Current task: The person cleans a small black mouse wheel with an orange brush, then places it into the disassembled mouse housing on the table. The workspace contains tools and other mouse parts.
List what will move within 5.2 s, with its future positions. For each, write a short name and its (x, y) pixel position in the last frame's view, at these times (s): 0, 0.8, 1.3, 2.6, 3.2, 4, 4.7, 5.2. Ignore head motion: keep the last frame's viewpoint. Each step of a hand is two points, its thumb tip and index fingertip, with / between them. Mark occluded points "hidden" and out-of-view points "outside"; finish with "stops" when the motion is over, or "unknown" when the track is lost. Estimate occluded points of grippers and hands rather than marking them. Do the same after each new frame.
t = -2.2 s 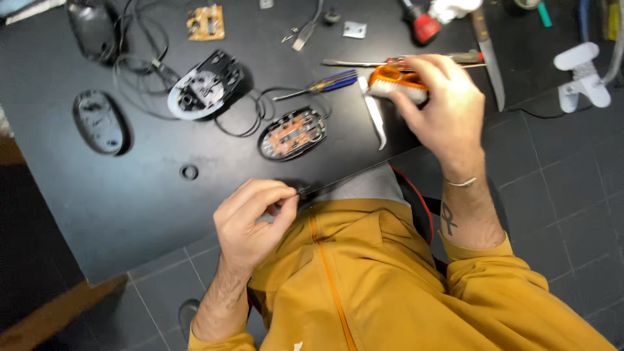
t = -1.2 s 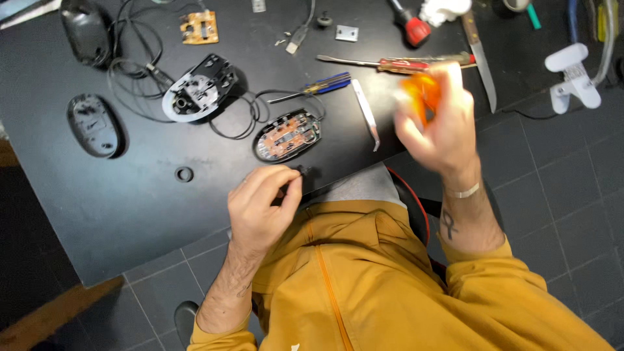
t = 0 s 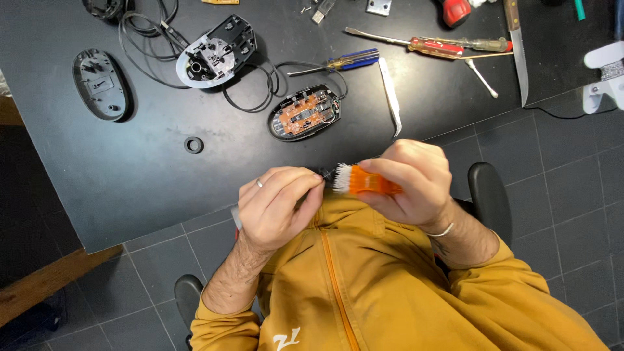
orange brush with white bristles: (365, 179) (325, 174) (321, 170) (341, 159) (344, 160) (357, 153) (342, 171) (355, 135)
black plastic mouse wheel: (327, 175) (290, 166) (286, 169) (316, 193) (323, 185) (308, 153) (313, 164) (293, 156)
left hand: (320, 177)/(318, 182) (286, 165)/(283, 173) (279, 172)/(278, 176) (314, 191)/(311, 193) (320, 186)/(317, 187) (303, 156)/(305, 157) (308, 166)/(309, 170) (291, 159)/(288, 163)
right hand: (356, 197)/(361, 165) (319, 187)/(327, 167) (321, 180)/(330, 182) (333, 195)/(347, 184) (335, 196)/(348, 183) (362, 194)/(368, 173) (338, 212)/(348, 194) (347, 165)/(360, 154)

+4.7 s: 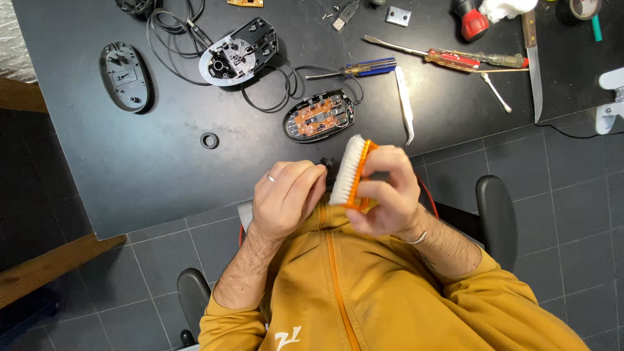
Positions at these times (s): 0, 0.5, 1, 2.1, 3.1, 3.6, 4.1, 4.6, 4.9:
orange brush with white bristles: (354, 174) (369, 139) (366, 146) (371, 148) (372, 148) (374, 150) (324, 196) (277, 203) (266, 194)
black plastic mouse wheel: (327, 165) (308, 156) (304, 135) hidden hidden (339, 110) stops
black rubber wheel ring: (210, 140) (210, 140) (210, 140) (210, 140) (210, 140) (210, 140) (207, 142) (243, 220) (242, 196)
left hand: (321, 167)/(322, 171) (305, 159)/(302, 163) (298, 136)/(298, 138) (334, 96)/(331, 102) (342, 105)/(331, 108) (188, 110)/(185, 92) (212, 151)/(204, 125) (253, 219)/(232, 199) (244, 198)/(222, 180)
right hand: (348, 214)/(358, 197) (359, 168)/(373, 159) (360, 181)/(369, 165) (376, 180)/(376, 165) (376, 179)/(377, 165) (378, 181)/(381, 168) (335, 234)/(335, 210) (283, 244)/(290, 219) (267, 230)/(278, 213)

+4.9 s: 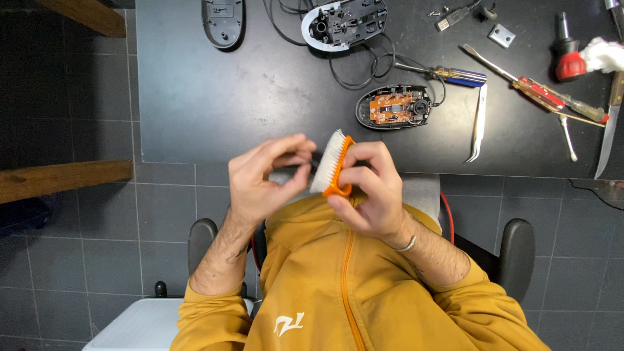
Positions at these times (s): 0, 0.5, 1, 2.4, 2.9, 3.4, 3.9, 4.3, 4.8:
orange brush with white bristles: (333, 165) (304, 126) (306, 121) stops
black rubber wheel ring: (315, 159) (276, 141) (338, 166) (342, 170) (347, 168) (358, 172) (364, 164) (374, 155) (381, 168)
left hand: (313, 162)/(304, 136) (269, 136)/(269, 132) (338, 171)/(330, 163) (342, 175)/(324, 152) (341, 170)/(334, 153) (357, 176)/(358, 168) (358, 163)/(362, 158) (370, 154)/(372, 151) (376, 171)/(381, 170)
right hand: (332, 198)/(342, 187) (297, 153)/(305, 145) (343, 157)/(344, 157) (351, 167)/(348, 167) (351, 164)/(353, 156) (362, 161)/(358, 158) (367, 165)/(376, 155) (381, 151)/(383, 153) (390, 154)/(388, 155)

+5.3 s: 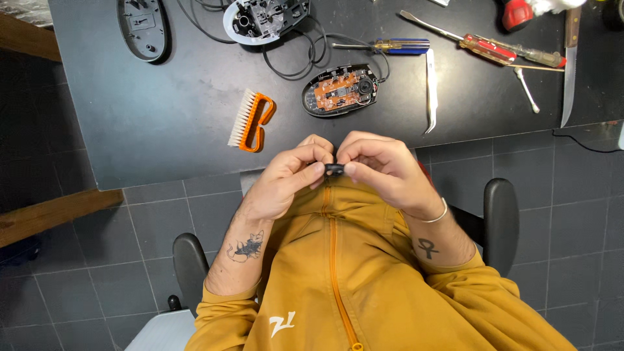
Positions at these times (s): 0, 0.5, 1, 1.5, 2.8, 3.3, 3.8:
black rubber wheel ring: (334, 169) (337, 160) (332, 153) (328, 166) (323, 167) (321, 154) (316, 158)
left hand: (323, 165)/(332, 173) (325, 158)/(331, 153) (326, 156)/(319, 144) (318, 170)/(298, 147) (314, 156)/(317, 154) (314, 161)/(313, 155) (315, 168)/(312, 166)
right hand: (344, 161)/(342, 171) (344, 154)/(338, 163) (342, 145)/(335, 148) (338, 154)/(334, 164) (325, 180)/(327, 177) (323, 159)/(323, 163) (329, 149)/(322, 158)

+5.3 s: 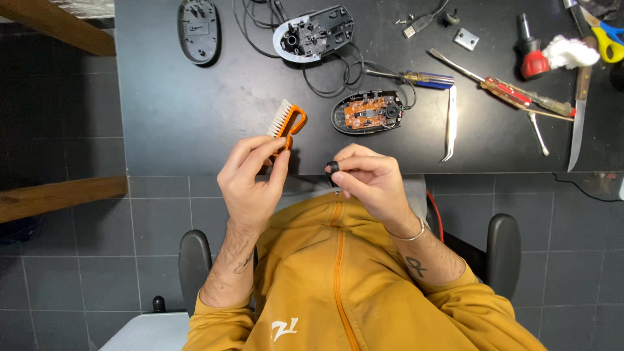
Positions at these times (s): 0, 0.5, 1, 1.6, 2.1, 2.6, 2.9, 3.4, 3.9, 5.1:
orange brush with white bristles: (285, 125) (284, 125) (283, 144) (315, 171) (296, 165) (298, 164) (300, 167) (312, 169) (324, 172) (319, 173)
black rubber wheel ring: (332, 169) (335, 152) (326, 168) (332, 162) (319, 183) (341, 167) (341, 169) (332, 172) (344, 166) (332, 185)
left hand: (283, 147)/(284, 139) (285, 139)/(283, 114) (283, 143)/(285, 123) (304, 163)/(311, 169) (282, 157)/(299, 159) (284, 155)/(300, 160) (286, 157)/(306, 158) (295, 157)/(312, 156) (321, 163)/(322, 168) (310, 164)/(313, 170)
right hand: (332, 177)/(329, 171) (337, 169)/(333, 153) (337, 167)/(328, 178) (336, 165)/(329, 173) (321, 181)/(317, 192) (348, 161)/(345, 173) (339, 183)/(337, 182) (333, 180)/(333, 189) (350, 158)/(344, 170) (332, 202)/(326, 189)

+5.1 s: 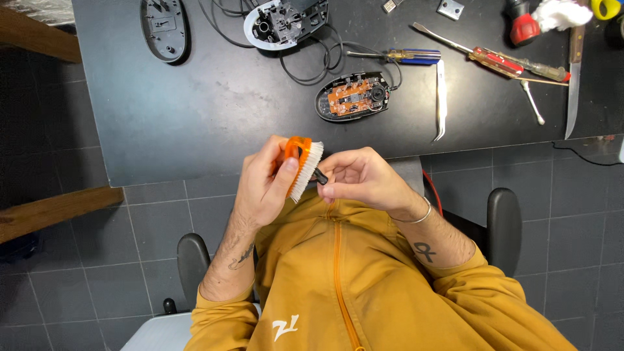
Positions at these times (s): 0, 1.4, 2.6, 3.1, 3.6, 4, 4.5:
orange brush with white bristles: (303, 166) (288, 159) (224, 121) stops
black rubber wheel ring: (320, 176) (347, 156) (327, 174) (331, 170) (340, 160) (342, 162) (336, 150)
left hand: (292, 157)/(297, 163) (290, 157)/(289, 155) (341, 170)/(336, 166) (314, 141)/(331, 164) (338, 162)/(344, 149) (329, 155)/(336, 152) (339, 158)/(331, 155)
right hand: (321, 193)/(314, 181) (358, 171)/(346, 165) (333, 179)/(334, 185) (331, 174)/(330, 180) (344, 158)/(342, 171) (352, 177)/(341, 166) (343, 156)/(346, 144)

